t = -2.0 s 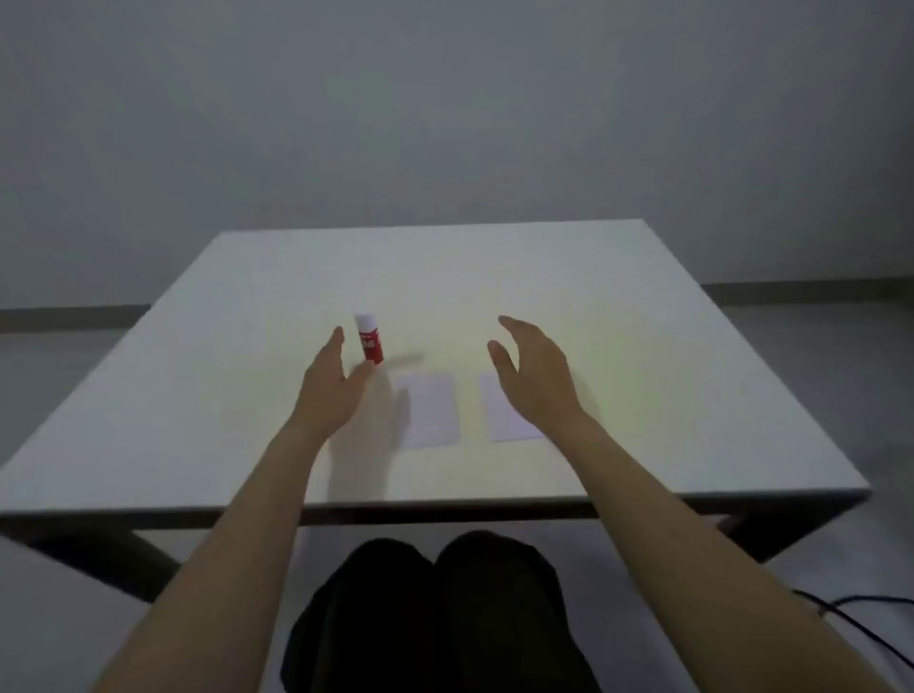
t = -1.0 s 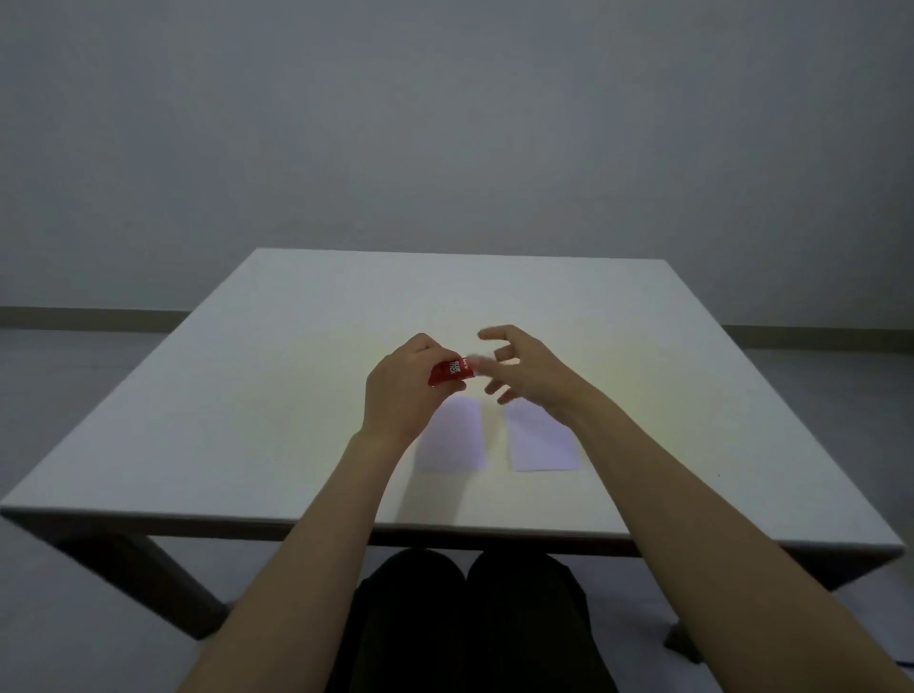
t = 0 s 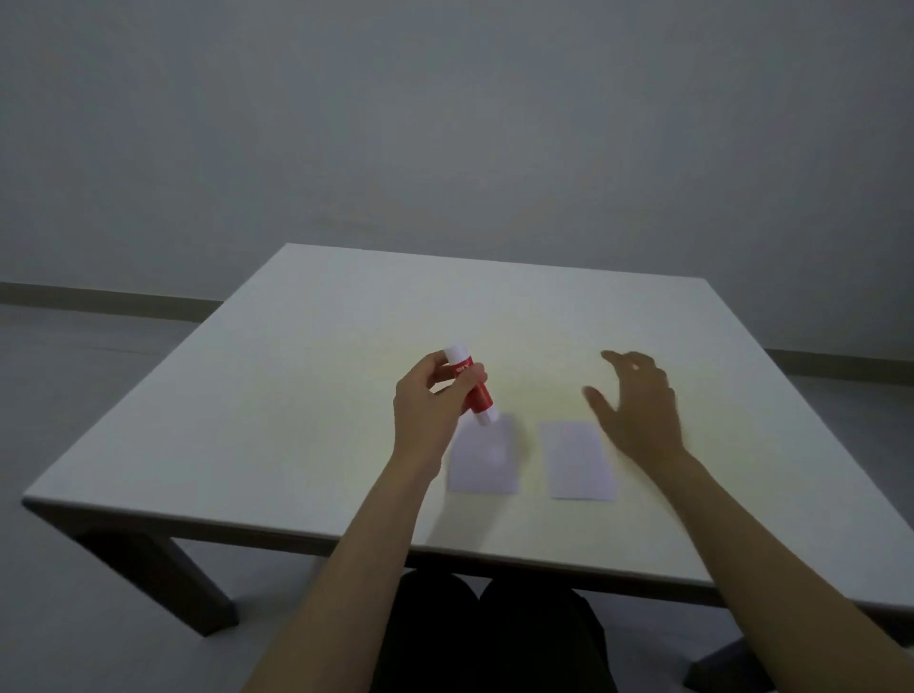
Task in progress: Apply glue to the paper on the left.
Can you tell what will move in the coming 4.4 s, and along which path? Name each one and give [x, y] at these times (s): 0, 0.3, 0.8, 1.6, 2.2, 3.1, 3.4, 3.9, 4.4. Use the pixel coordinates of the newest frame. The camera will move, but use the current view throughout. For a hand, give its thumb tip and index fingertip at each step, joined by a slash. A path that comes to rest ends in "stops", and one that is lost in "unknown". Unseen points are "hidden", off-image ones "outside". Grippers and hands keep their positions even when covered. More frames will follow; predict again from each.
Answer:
red and white glue stick: [473, 387] [479, 364] [504, 369] [513, 390] [505, 409] [521, 422] [515, 464] [543, 465] [569, 417]
left hand: [477, 368]/[471, 356] [479, 344]/[466, 345] [508, 353]/[496, 348] [514, 378]/[509, 366] [465, 466]/[464, 396] [463, 476]/[462, 404] [463, 476]/[462, 403] [463, 476]/[461, 403] [463, 468]/[459, 397]
right hand: [587, 391]/[605, 356] [497, 382]/[489, 387] [528, 376]/[510, 392] [528, 393]/[536, 430] [502, 406]/[501, 402] [516, 421]/[511, 413] [506, 471]/[496, 455] [537, 472]/[525, 463] [578, 425]/[561, 423]

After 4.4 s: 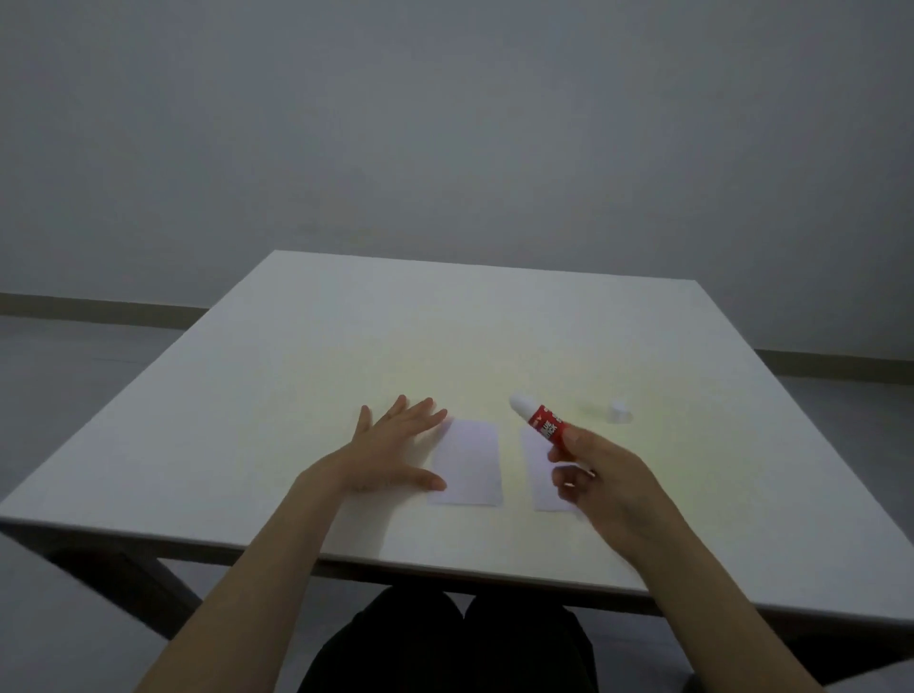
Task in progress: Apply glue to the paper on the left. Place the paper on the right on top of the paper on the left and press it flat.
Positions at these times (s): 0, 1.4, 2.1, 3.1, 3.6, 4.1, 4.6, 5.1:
red and white glue stick: [551, 427] [419, 364] stops
pale lavender paper sheet: [466, 462] [466, 462] [466, 446] [546, 407] [581, 432] [589, 461] [592, 467] [595, 473]
left hand: [446, 480]/[444, 406] [420, 353]/[421, 381] [421, 368]/[374, 330] [517, 415]/[524, 422] [542, 418]/[528, 431] [546, 446]/[532, 463] [546, 454]/[529, 467] [556, 456]/[536, 403]
right hand: [562, 436]/[545, 433] [524, 488]/[503, 469] [443, 542]/[462, 527] [602, 411]/[583, 423] [601, 456]/[604, 471] [604, 484]/[610, 502] [610, 493]/[610, 503] [598, 489]/[620, 473]

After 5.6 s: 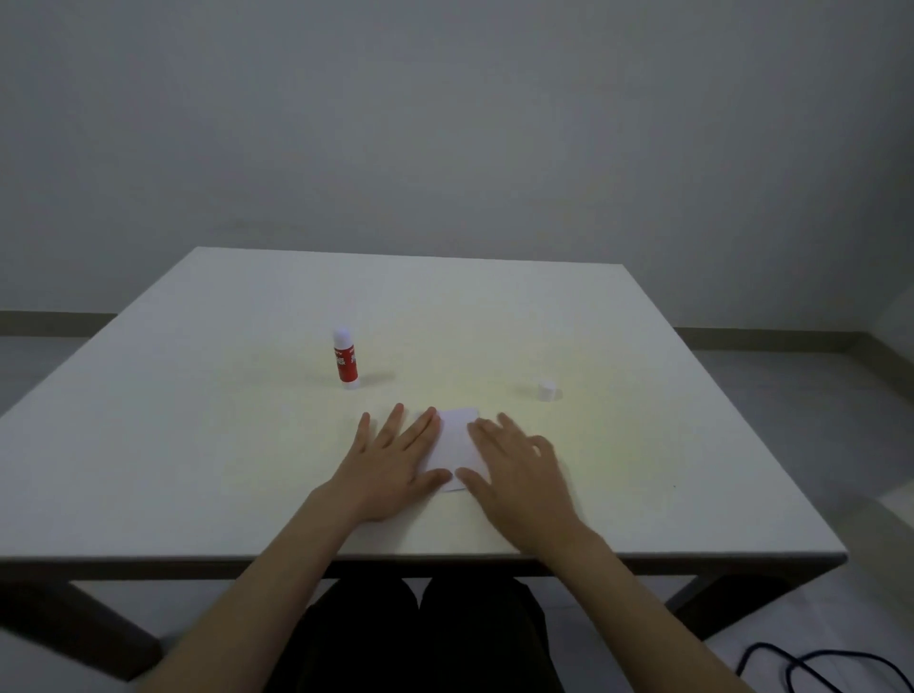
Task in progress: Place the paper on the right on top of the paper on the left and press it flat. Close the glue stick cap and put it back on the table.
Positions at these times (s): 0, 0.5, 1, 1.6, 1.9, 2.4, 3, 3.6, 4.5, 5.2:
red and white glue stick: [346, 359] [346, 359] [346, 359] [346, 359] [346, 359] [346, 359] [346, 359] [365, 360] [436, 384] [433, 371]
left hand: [447, 467]/[437, 411] [432, 477]/[423, 412] [433, 484]/[423, 410] [427, 486]/[425, 406] [429, 488]/[423, 406] [426, 491]/[423, 408] [416, 449]/[405, 390] [371, 351]/[382, 369] [442, 363]/[433, 364] [440, 345]/[425, 352]
right hand: [461, 460]/[471, 419] [410, 464]/[436, 402] [415, 488]/[436, 414] [420, 517]/[415, 444] [422, 488]/[420, 418] [421, 517]/[416, 440] [461, 467]/[446, 420] [478, 430]/[473, 392] [435, 401]/[462, 398] [441, 402]/[468, 376]

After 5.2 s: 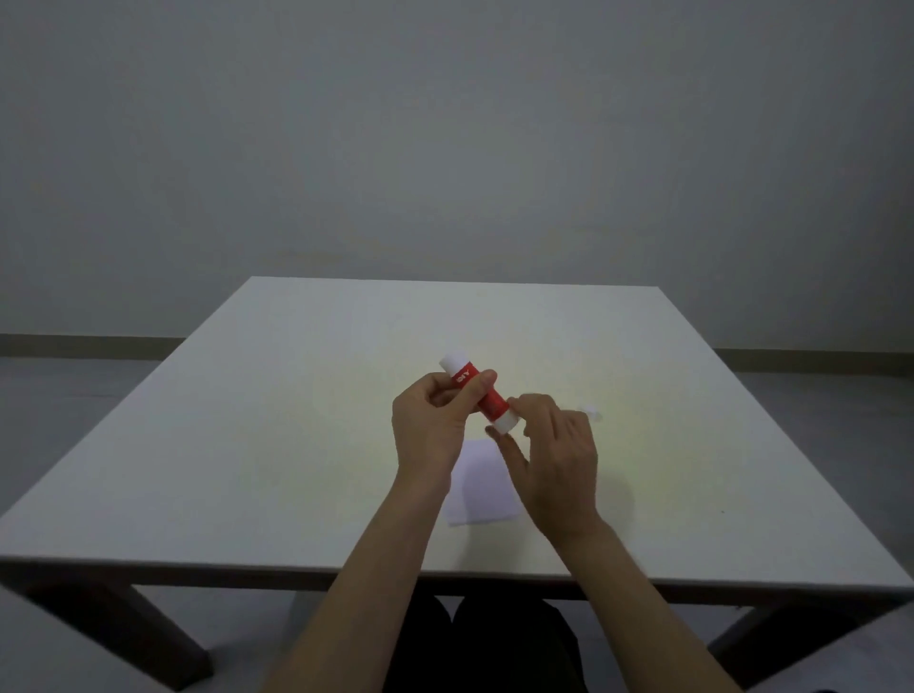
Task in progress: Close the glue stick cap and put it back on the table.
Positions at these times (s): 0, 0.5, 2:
red and white glue stick: [480, 393] [430, 413] [400, 389]
small white glue cap: [593, 413] [567, 413] [399, 371]
left hand: [486, 368]/[473, 374] [454, 413]/[453, 389] [408, 391]/[405, 394]
right hand: [487, 423]/[513, 398] [564, 413]/[562, 397] [498, 408]/[500, 427]

